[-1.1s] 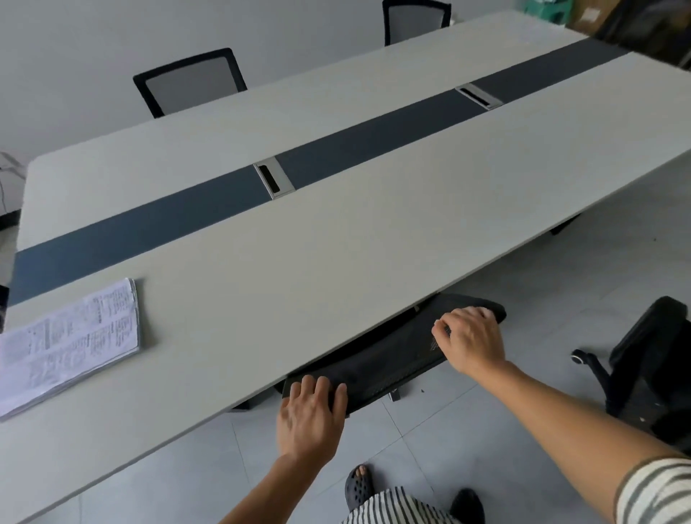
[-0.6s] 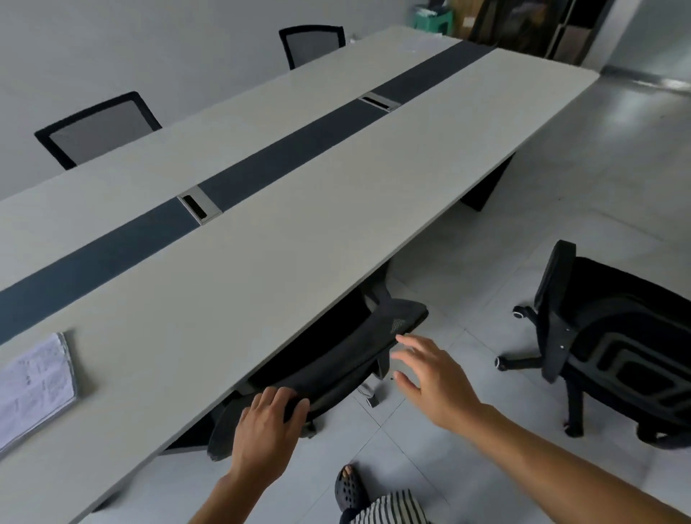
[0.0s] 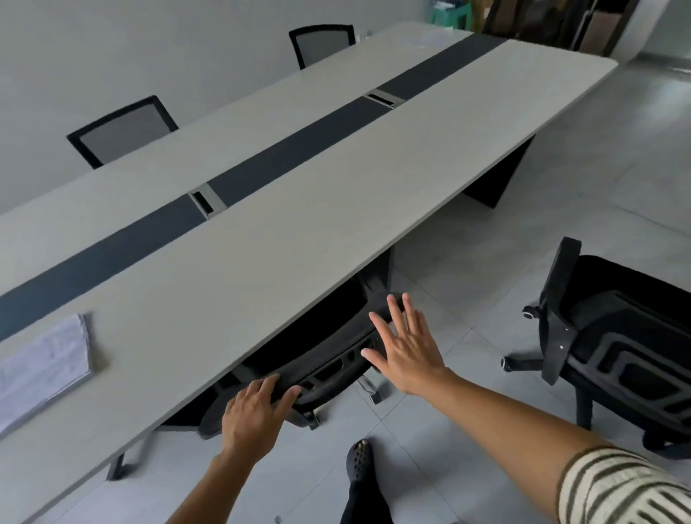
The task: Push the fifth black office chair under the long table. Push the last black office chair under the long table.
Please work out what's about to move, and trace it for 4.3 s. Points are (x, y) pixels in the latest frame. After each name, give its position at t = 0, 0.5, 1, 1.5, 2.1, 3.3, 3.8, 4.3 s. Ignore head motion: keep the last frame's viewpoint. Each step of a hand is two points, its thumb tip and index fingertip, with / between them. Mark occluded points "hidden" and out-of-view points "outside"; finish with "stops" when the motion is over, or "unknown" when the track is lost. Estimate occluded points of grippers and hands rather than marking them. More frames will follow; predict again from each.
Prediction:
black mesh office chair: (311, 359) (311, 343) (330, 326) (353, 312) stops
black mesh office chair: (621, 340) (621, 340) (621, 340) (621, 340) outside (635, 257) (564, 238) (523, 220)
left hand: (295, 386)/(279, 375) (290, 343)/(281, 337) (337, 310)/(349, 299) (515, 358)/(530, 356) outside outside (634, 227)/(622, 246) (531, 195)/(523, 209)
right hand: (365, 348)/(377, 316) (349, 297)/(363, 268) (427, 300)/(428, 301) (680, 477)/(676, 470) outside outside outside (611, 178)/(617, 190)

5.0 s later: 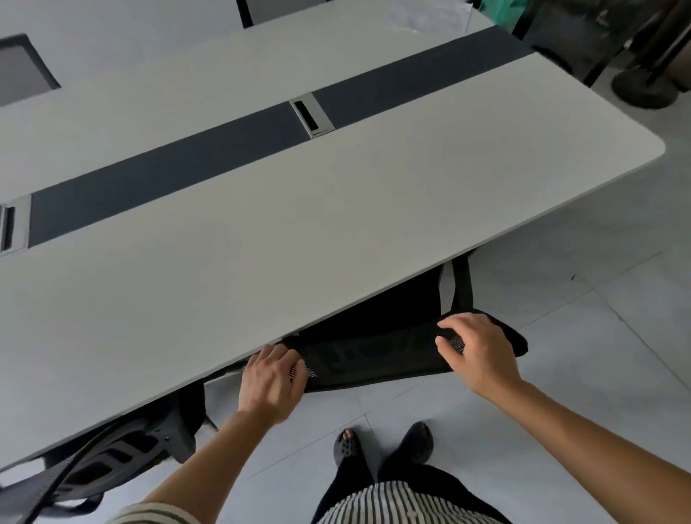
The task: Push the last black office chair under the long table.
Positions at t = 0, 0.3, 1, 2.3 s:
black mesh office chair: (387, 340) (390, 331) (431, 300) (494, 275)
left hand: (299, 360)/(294, 374) (335, 381)/(320, 351) (416, 357)/(384, 336) (446, 321)/(434, 303)
right hand: (441, 337)/(444, 328) (493, 327)/(509, 328) (516, 255)/(521, 257) (574, 230)/(576, 236)

